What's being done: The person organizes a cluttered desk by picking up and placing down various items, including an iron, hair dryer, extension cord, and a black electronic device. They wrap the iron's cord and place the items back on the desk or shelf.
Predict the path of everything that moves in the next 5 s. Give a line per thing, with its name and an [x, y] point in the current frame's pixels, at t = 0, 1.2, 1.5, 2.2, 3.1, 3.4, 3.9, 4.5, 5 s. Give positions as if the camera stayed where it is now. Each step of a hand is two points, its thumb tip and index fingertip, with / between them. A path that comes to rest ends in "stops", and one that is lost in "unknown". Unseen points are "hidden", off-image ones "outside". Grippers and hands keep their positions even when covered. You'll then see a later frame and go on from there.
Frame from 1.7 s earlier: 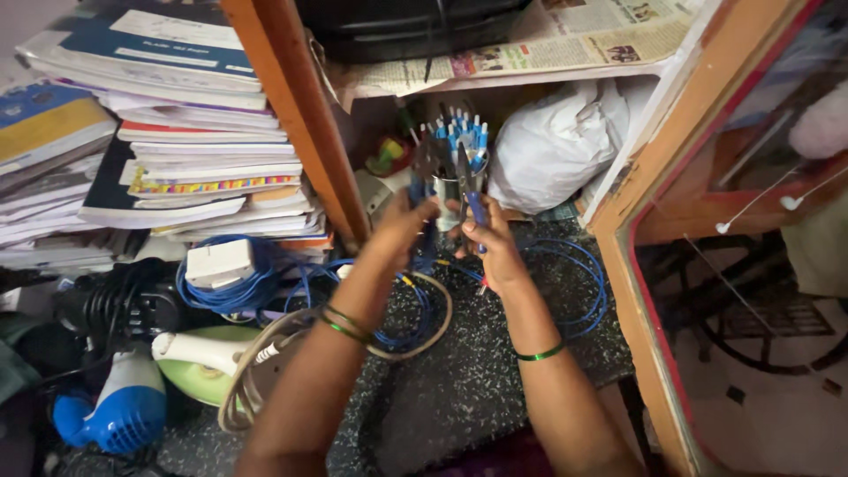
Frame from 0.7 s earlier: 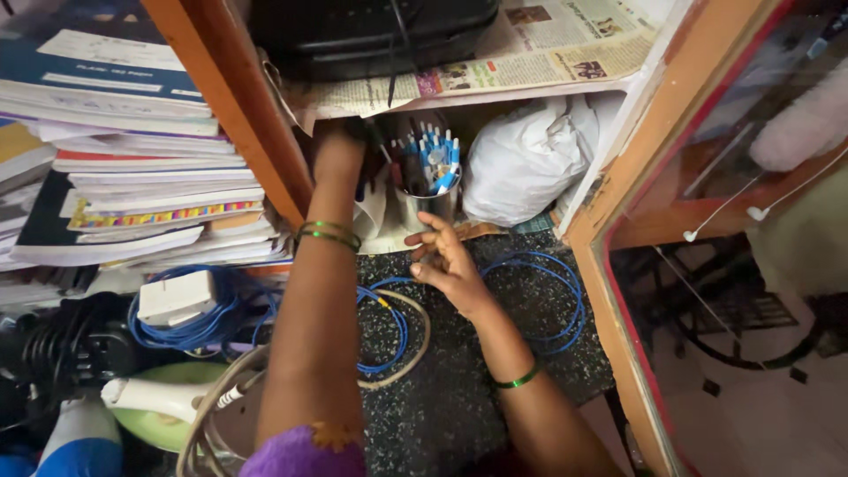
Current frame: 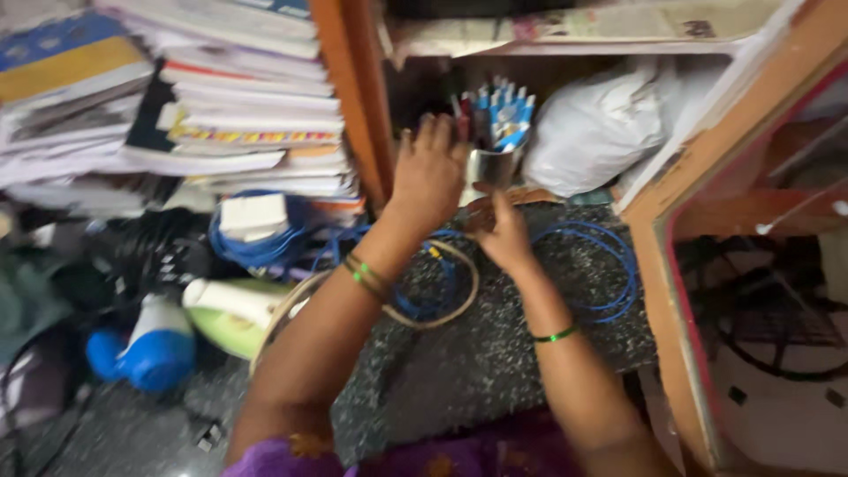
green and white iron with cord: [252, 318] [292, 359] [321, 354] [279, 380] [237, 407] [216, 391] [249, 422] [253, 373] [276, 385]
left hand: [458, 173]/[454, 135] [280, 387]/[273, 348] [314, 334]/[309, 314] [191, 406]/[192, 388] [192, 385]/[200, 334] [170, 383]/[149, 339] [210, 403]/[222, 363] [203, 370]/[190, 327] [233, 381]/[215, 345]
right hand: [469, 224]/[475, 186] [357, 335]/[342, 340] [422, 326]/[414, 339] [614, 240]/[597, 209] [575, 252]/[582, 247] [728, 182]/[749, 166] [419, 305]/[393, 253] [668, 145]/[673, 127] [455, 277]/[446, 229]

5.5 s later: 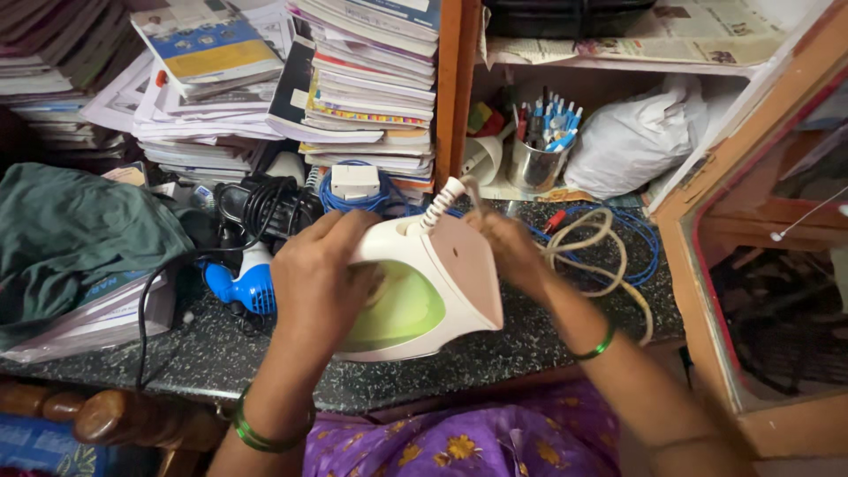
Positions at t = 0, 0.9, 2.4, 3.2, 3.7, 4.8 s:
green and white iron with cord: [398, 291] [383, 260] [426, 327] [445, 342] [405, 300] [405, 302]
left hand: [380, 268]/[375, 228] [356, 227]/[360, 206] [440, 283]/[449, 268] [448, 296]/[493, 272] [388, 263]/[411, 212] [407, 260]/[427, 227]
right hand: [468, 232]/[460, 233] [466, 316]/[463, 298] [487, 203]/[459, 186] [462, 246]/[455, 238] [450, 286]/[444, 276] [477, 284]/[488, 261]

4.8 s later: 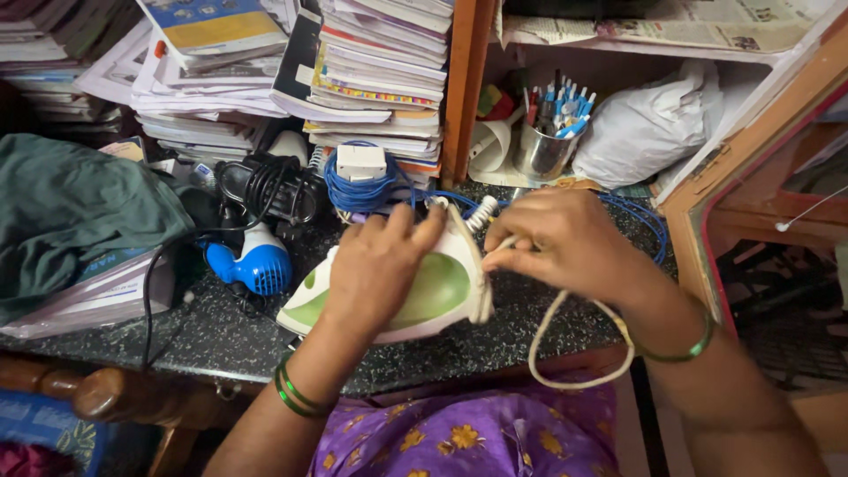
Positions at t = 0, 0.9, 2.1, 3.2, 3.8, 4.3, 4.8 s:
green and white iron with cord: [411, 285] [422, 314] [365, 257] [427, 318] [406, 289] [388, 264] [410, 277]
left hand: [413, 242]/[434, 209] [432, 272]/[464, 240] [334, 211]/[344, 174] [439, 278]/[472, 249] [380, 246]/[412, 207] [361, 218]/[375, 186] [396, 243]/[405, 221]
right hand: [486, 267]/[498, 244] [470, 232]/[460, 244] [468, 324]/[452, 300] [476, 234]/[470, 228] [457, 282]/[446, 260] [469, 335]/[470, 318] [486, 307]/[476, 298]

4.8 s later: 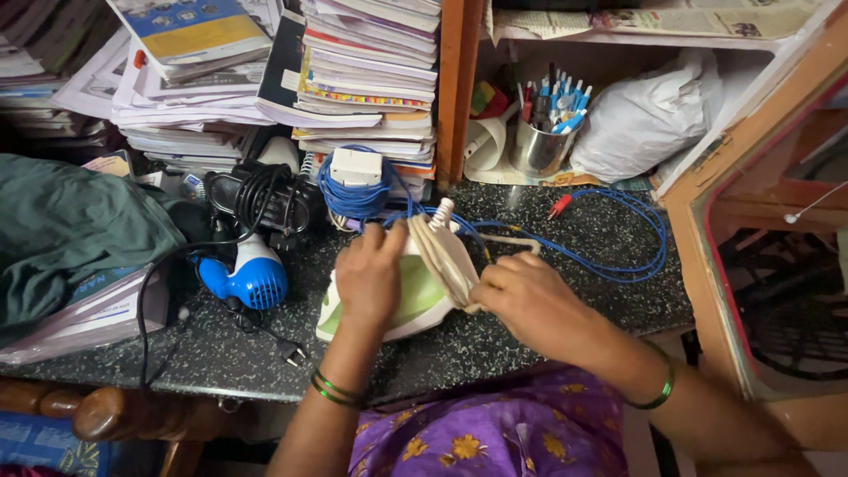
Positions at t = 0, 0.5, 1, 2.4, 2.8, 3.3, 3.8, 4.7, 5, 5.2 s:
green and white iron with cord: [408, 281] [408, 301] [403, 318] [394, 282] [419, 314] [434, 311] [429, 304] [423, 292] [417, 291] [416, 293]
left hand: [393, 247]/[401, 225] [392, 269]/[405, 249] [388, 286]/[404, 261] [359, 263]/[337, 221] [403, 266]/[401, 247] [424, 272]/[419, 261] [445, 322]/[463, 270] [492, 287]/[479, 270] [484, 284]/[479, 264] [495, 295]/[491, 271]
right hand: [486, 309]/[476, 300] [473, 275]/[459, 261] [437, 264]/[425, 258] [479, 272]/[467, 260] [506, 317]/[467, 281] [485, 303]/[473, 273] [499, 295]/[481, 278] [525, 227]/[525, 217] [509, 241]/[502, 224] [497, 261]/[492, 246]

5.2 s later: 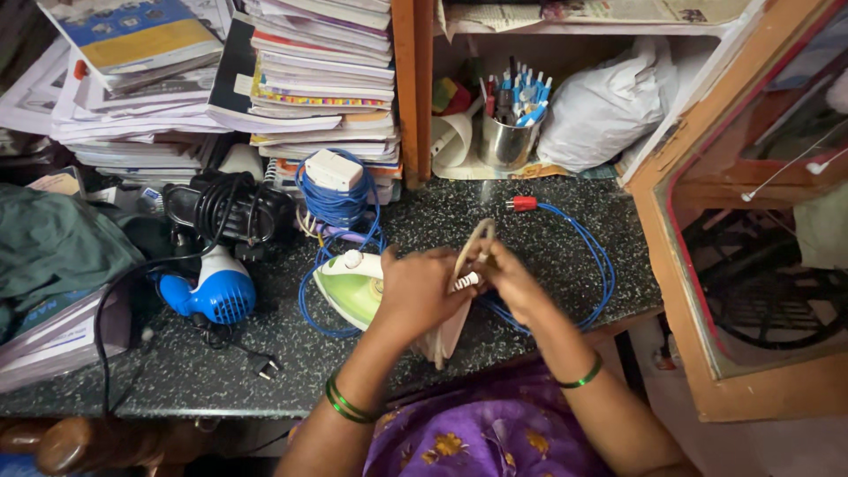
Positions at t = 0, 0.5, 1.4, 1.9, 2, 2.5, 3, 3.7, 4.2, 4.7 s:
green and white iron with cord: [395, 297] [398, 294] [402, 300] [402, 298] [402, 299] [402, 297] [394, 312] stops
left hand: [473, 294]/[469, 270] [480, 281]/[469, 263] [437, 302]/[452, 239] [436, 331]/[407, 304] [437, 346]/[409, 320] [405, 340]/[404, 340] [409, 308]/[402, 308] [425, 261]/[409, 256] [435, 258]/[439, 242] [423, 245]/[415, 246]
right hand: [476, 258]/[470, 243] [492, 245]/[490, 236] [477, 276]/[470, 247] [486, 271]/[465, 266] [486, 274]/[461, 268] [477, 286]/[464, 274] [464, 252]/[453, 241] [440, 280]/[433, 253] [445, 260]/[445, 218] [451, 260]/[446, 231]

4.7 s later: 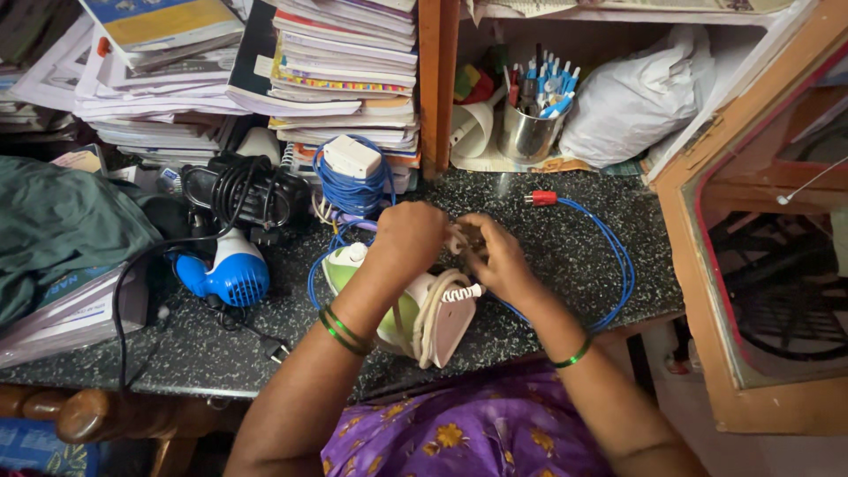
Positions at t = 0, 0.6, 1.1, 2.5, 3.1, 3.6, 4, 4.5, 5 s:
green and white iron with cord: [408, 302] [412, 304] [415, 300] [422, 243] [446, 236] [495, 230] [563, 200] outside outside
left hand: [438, 234]/[430, 236] [450, 240]/[437, 251] [453, 227]/[439, 237] [383, 230]/[371, 206] [434, 221]/[429, 198] [506, 198]/[534, 164] [511, 165]/[509, 141] [445, 229]/[446, 219] [445, 230]/[444, 223]
right hand: [466, 251]/[462, 222] [472, 260]/[464, 234] [467, 257]/[468, 229] [476, 290]/[477, 238] [556, 223]/[554, 174] [546, 270]/[539, 192] [641, 205]/[652, 165] outside outside

